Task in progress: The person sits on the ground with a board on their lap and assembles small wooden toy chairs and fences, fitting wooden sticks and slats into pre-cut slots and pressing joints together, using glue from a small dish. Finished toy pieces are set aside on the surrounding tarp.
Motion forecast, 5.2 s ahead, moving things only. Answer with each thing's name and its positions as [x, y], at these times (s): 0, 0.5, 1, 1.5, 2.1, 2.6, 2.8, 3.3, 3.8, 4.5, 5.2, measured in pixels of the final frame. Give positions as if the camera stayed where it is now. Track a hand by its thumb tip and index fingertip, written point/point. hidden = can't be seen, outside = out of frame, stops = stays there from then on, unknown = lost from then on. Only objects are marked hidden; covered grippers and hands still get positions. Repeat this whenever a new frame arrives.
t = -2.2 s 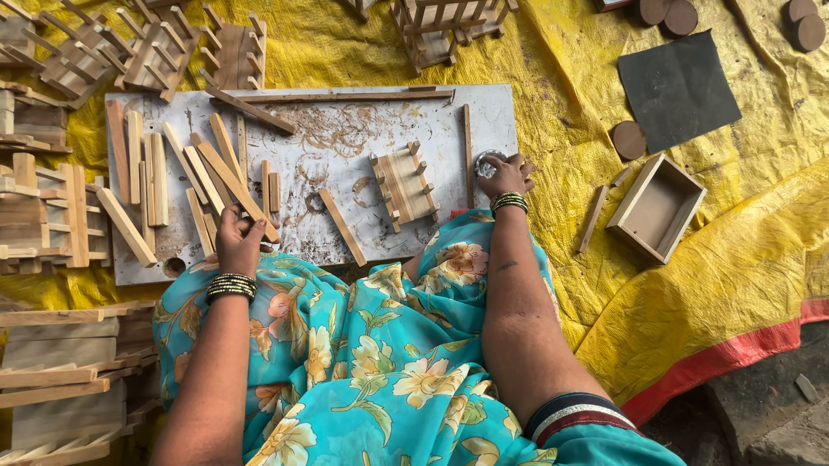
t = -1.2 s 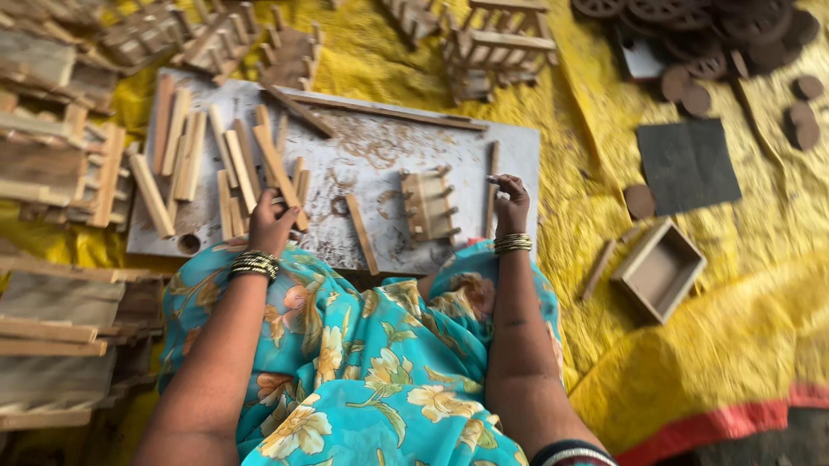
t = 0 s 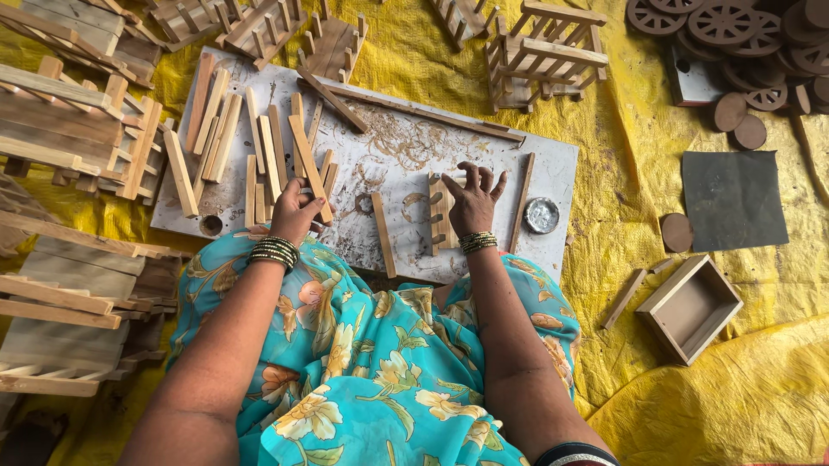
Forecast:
right hand: [463, 197]/[442, 179] [478, 187]/[452, 160] [586, 245]/[586, 216] [526, 232]/[544, 212] [529, 225]/[543, 212] [518, 220]/[539, 208] [520, 222]/[534, 208] [552, 227]/[552, 197] [529, 235]/[540, 211] [556, 227]/[551, 202] [471, 208]/[454, 189]

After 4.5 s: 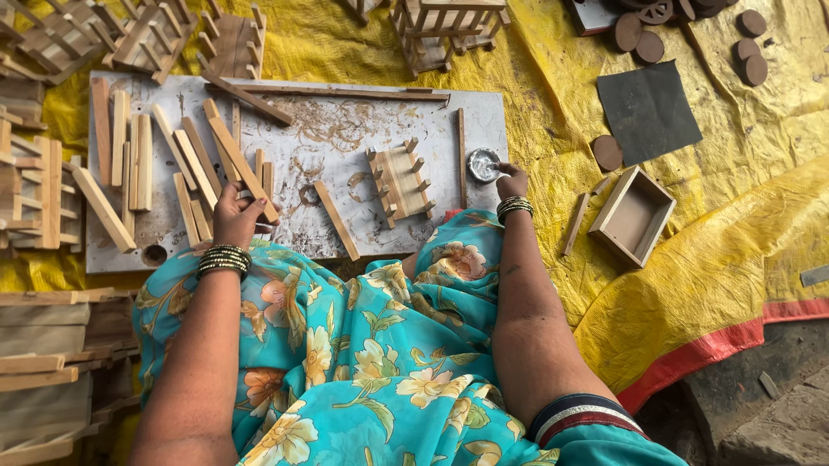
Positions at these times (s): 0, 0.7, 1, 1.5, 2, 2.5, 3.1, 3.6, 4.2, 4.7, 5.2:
right hand: [500, 175]/[490, 153] [415, 175]/[394, 160] [403, 180]/[382, 169] [412, 175]/[392, 166] [413, 179]/[391, 176] [420, 184]/[393, 175] [423, 194]/[392, 188] [417, 198]/[389, 186] [420, 195]/[398, 176] [418, 185]/[392, 172] [418, 186]/[388, 174]

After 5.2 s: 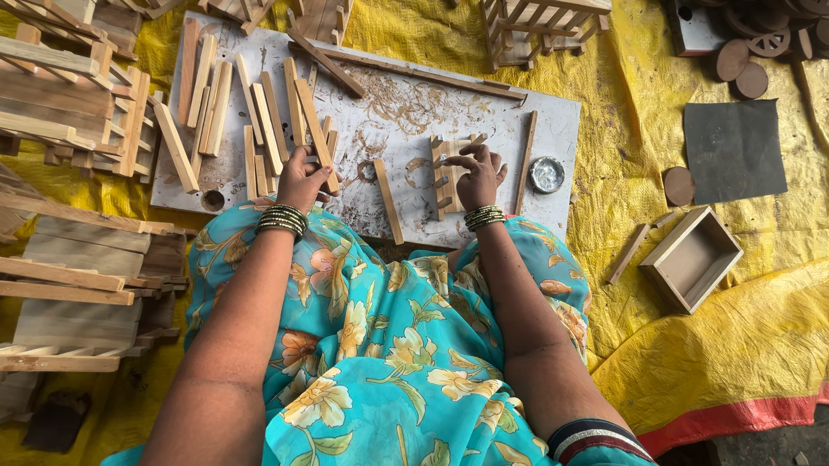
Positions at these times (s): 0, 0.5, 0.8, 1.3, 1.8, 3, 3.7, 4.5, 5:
right hand: [472, 182]/[445, 164] [539, 179]/[523, 154] [574, 202]/[565, 184] [569, 181]/[558, 177] [576, 183]/[572, 169] [553, 177]/[549, 149] [534, 182]/[531, 179] [546, 194]/[531, 180] [559, 191]/[551, 166]

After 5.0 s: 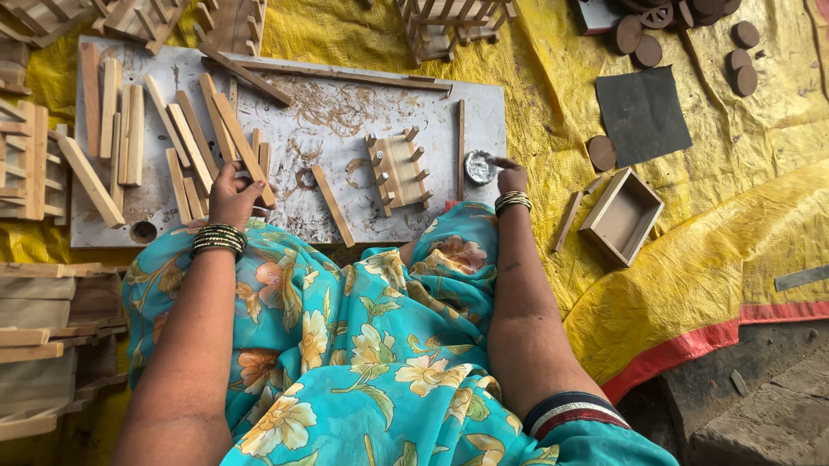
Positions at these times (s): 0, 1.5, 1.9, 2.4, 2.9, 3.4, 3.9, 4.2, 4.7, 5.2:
right hand: [498, 173]/[487, 150] [508, 184]/[493, 169] [509, 178]/[507, 173] [519, 187]/[514, 164] [415, 203]/[394, 181] [417, 200]/[393, 178] [418, 211]/[391, 177] [413, 218]/[396, 178] [422, 204]/[401, 182] [409, 195]/[403, 183]

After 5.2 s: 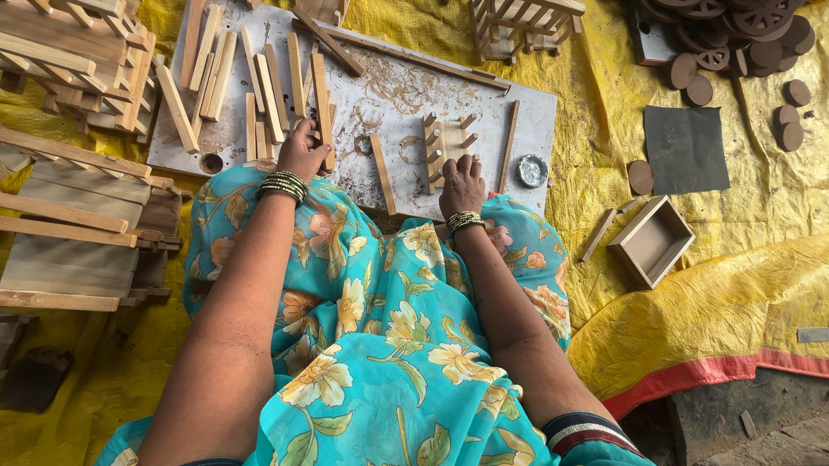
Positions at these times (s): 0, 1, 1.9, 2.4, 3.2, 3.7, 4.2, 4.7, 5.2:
long light wooden stick: [324, 111] [324, 111] [323, 112] [319, 110] [312, 112] [324, 113] [351, 116] [387, 114] [397, 115]
left hand: [331, 144]/[322, 123] [332, 143]/[324, 125] [330, 143]/[321, 122] [329, 142]/[323, 126] [322, 144]/[319, 131] [323, 138]/[317, 127] [353, 142]/[355, 139] [390, 144]/[376, 133] [392, 147]/[380, 137]
right hand: [450, 183]/[447, 170] [460, 193]/[444, 159] [452, 208]/[436, 180] [484, 183]/[491, 151] [449, 183]/[485, 149] [479, 159]/[510, 137] [476, 150]/[495, 129] [466, 144]/[478, 120] [458, 144]/[468, 122]

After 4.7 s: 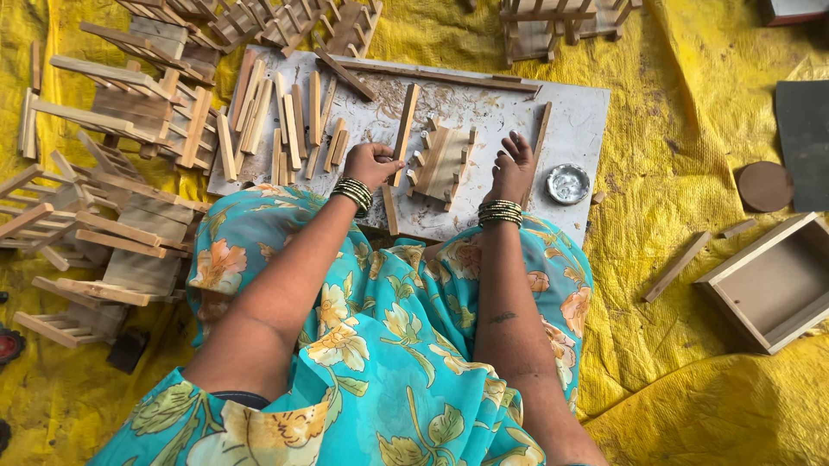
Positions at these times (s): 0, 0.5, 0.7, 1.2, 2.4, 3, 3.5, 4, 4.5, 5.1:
long light wooden stick: [404, 133] [419, 133] [418, 138] stops
right hand: [499, 156]/[514, 129] [491, 157]/[503, 133] [490, 159]/[502, 134] [491, 164]/[502, 136] stops

